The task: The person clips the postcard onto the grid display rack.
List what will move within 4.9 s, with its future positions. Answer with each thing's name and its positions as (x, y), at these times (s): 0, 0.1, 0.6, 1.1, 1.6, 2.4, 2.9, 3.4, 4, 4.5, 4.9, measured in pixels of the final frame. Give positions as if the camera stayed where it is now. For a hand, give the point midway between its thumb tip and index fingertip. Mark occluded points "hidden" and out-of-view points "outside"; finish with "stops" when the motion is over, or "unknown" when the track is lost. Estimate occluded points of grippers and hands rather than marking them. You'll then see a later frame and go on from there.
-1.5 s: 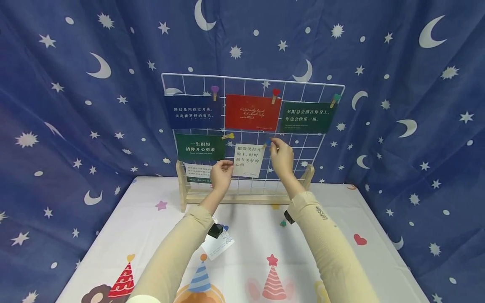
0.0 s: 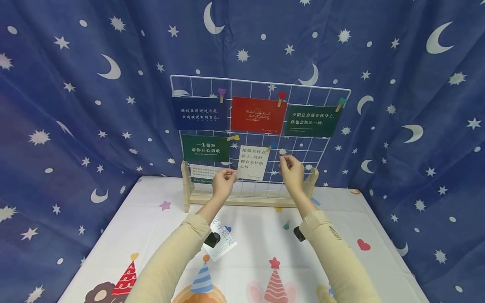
left hand: (236, 173) (235, 174) (233, 182) (230, 192) (225, 199) (217, 208) (212, 218) (208, 230) (206, 229) (205, 231) (202, 234)
right hand: (280, 158) (280, 160) (278, 171) (282, 184) (286, 194) (290, 205) (292, 208) (294, 211) stops

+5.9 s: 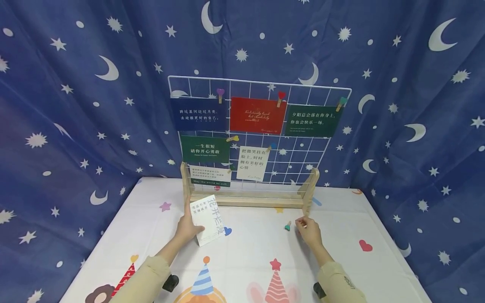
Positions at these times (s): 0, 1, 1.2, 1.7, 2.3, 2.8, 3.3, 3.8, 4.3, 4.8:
white postcard with purple lettering: (207, 220) (204, 213) (206, 212) (202, 211) (205, 216) (203, 219) (206, 222) (213, 223) (219, 228) (228, 223)
wooden clothespin with teal heart: (288, 226) (288, 226) (288, 226) (288, 225) (290, 225) (291, 225) (287, 227) (286, 233) (283, 234) (282, 235)
left hand: (195, 212) (198, 215) (199, 216) (194, 210) (196, 213) (194, 219) (197, 222) (204, 223) (210, 229) (218, 226)
right hand: (296, 222) (294, 226) (291, 226) (288, 228) (288, 227) (289, 228) (285, 231) (284, 237) stops

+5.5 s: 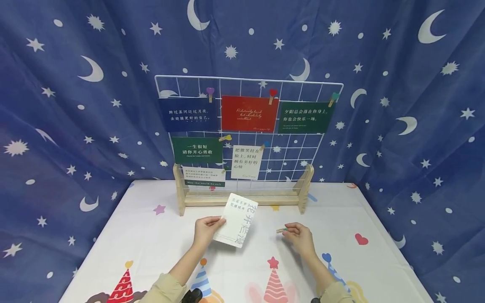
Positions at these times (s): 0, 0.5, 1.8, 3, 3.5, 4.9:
white postcard with purple lettering: (236, 221) (240, 224) (263, 202) (276, 186) (283, 176) (286, 165)
wooden clothespin with teal heart: (283, 230) (288, 227) (299, 209) (305, 177) (307, 161) (308, 145)
left hand: (223, 219) (225, 216) (247, 204) (261, 189) (268, 181) (272, 170)
right hand: (283, 229) (289, 226) (300, 208) (308, 175) (311, 159) (311, 142)

